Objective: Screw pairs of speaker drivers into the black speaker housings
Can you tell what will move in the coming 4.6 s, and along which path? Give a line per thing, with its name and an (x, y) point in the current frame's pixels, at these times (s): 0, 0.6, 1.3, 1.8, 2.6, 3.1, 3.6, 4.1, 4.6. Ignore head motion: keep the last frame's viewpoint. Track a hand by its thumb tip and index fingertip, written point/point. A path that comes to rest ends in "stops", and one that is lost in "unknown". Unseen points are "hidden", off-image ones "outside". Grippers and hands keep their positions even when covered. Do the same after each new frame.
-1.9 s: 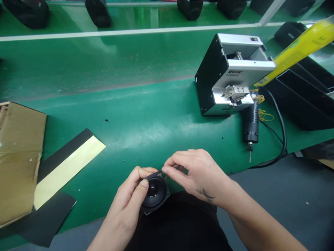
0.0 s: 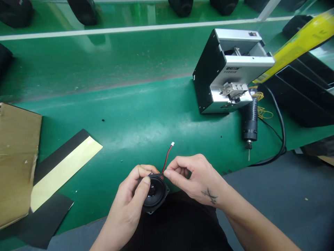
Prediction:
round speaker driver with red wire: (154, 192) (156, 193) (158, 195) (158, 193) (157, 194) (158, 185) (156, 186) (153, 188) (153, 188)
left hand: (149, 174)/(153, 184) (151, 173)/(154, 181) (154, 177)/(159, 181) (155, 174)/(157, 182) (155, 173)/(154, 181) (151, 172)/(154, 173) (152, 177)/(156, 166) (147, 176)/(155, 167) (147, 177)/(153, 167)
right hand: (165, 173)/(169, 181) (167, 176)/(165, 182) (169, 175)/(172, 182) (167, 177)/(169, 183) (170, 175)/(174, 186) (162, 181)/(159, 164) (161, 181)/(160, 170) (159, 169)/(164, 171) (159, 168)/(164, 172)

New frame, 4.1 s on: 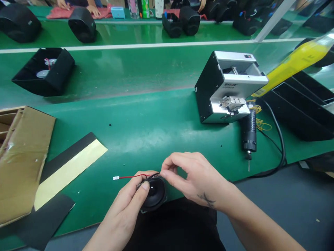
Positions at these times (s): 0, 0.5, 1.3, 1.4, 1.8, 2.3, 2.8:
round speaker driver with red wire: (154, 192) (154, 193) (156, 192) (157, 192) (157, 190) (159, 189) (160, 186)
left hand: (150, 180)/(157, 172) (149, 181)/(154, 172) (150, 176)/(157, 176) (151, 176)/(157, 177) (152, 175)/(157, 177) (156, 172)/(158, 177) (164, 169)/(162, 176)
right hand: (161, 174)/(165, 176) (161, 173)/(166, 177) (165, 172)/(168, 180) (166, 172)/(168, 180) (164, 173)/(168, 181) (165, 173)/(168, 183) (169, 172)/(170, 182)

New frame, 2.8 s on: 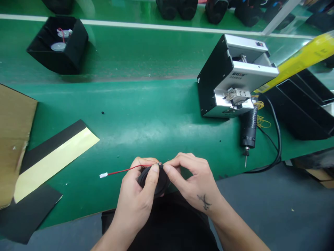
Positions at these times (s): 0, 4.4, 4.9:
round speaker driver with red wire: (156, 180) (66, 102) (81, 116)
black speaker housing: (305, 114) (131, 140) (128, 142)
left hand: (161, 163)/(158, 170) (66, 100)/(57, 94) unknown
right hand: (166, 166)/(167, 176) (138, 153)/(141, 153) unknown

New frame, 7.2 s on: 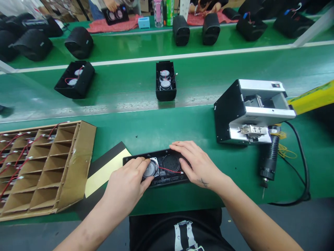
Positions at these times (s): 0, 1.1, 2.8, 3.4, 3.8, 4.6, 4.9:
round speaker driver with red wire: (150, 169) (150, 169) hidden (155, 158) stops
round speaker driver with red wire: hidden (9, 107) (4, 99) outside (48, 140) (188, 135) (196, 139)
black speaker housing: (160, 169) (160, 169) hidden (165, 155) stops
left hand: (148, 173)/(148, 163) (148, 174)/(149, 162) (29, 96)/(22, 93) outside unknown

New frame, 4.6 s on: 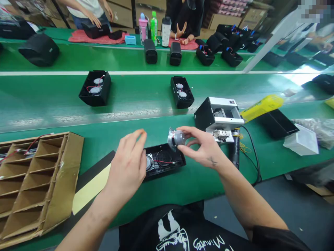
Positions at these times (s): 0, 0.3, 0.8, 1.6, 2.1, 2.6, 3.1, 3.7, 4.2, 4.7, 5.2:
round speaker driver with red wire: (148, 162) (147, 162) (145, 162) (147, 162) (148, 162) (148, 162) (148, 162) (144, 165) (157, 159) stops
round speaker driver with red wire: (176, 139) (183, 142) (165, 156) (165, 157) (164, 158) (164, 158) (164, 158) (181, 160) stops
black speaker housing: (156, 161) (157, 160) (152, 162) (152, 162) (152, 162) (152, 162) (152, 162) (152, 162) (154, 160) (154, 160) (172, 160)
black electric screwdriver: (235, 150) (235, 150) (235, 150) (235, 150) (235, 150) (235, 150) (235, 150) (235, 150) (234, 151) (279, 159) (328, 110)
left hand: (145, 151)/(153, 136) (159, 160)/(157, 164) (144, 164)/(145, 166) (151, 162)/(153, 162) (150, 162)/(152, 161) (149, 162)/(152, 162) (150, 162)/(152, 161) (144, 161)/(150, 159) (164, 163)/(164, 154) (158, 165)/(165, 153) (173, 166)/(182, 154)
right hand: (178, 147)/(175, 131) (185, 149)/(183, 135) (167, 163)/(163, 149) (167, 163)/(163, 150) (166, 162)/(161, 151) (166, 163)/(161, 151) (166, 164)/(161, 151) (191, 143)/(185, 134) (228, 143)/(233, 144) (294, 156)/(266, 136) (329, 114)/(281, 96)

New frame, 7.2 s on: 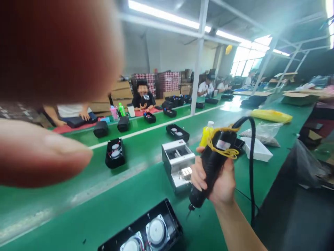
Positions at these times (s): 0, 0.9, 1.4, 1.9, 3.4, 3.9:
black speaker housing: (144, 235) (142, 242) (142, 246) (147, 233) (151, 229) (151, 229)
black electric screwdriver: (211, 165) (197, 168) (189, 169) (165, 175) (162, 181) (159, 182)

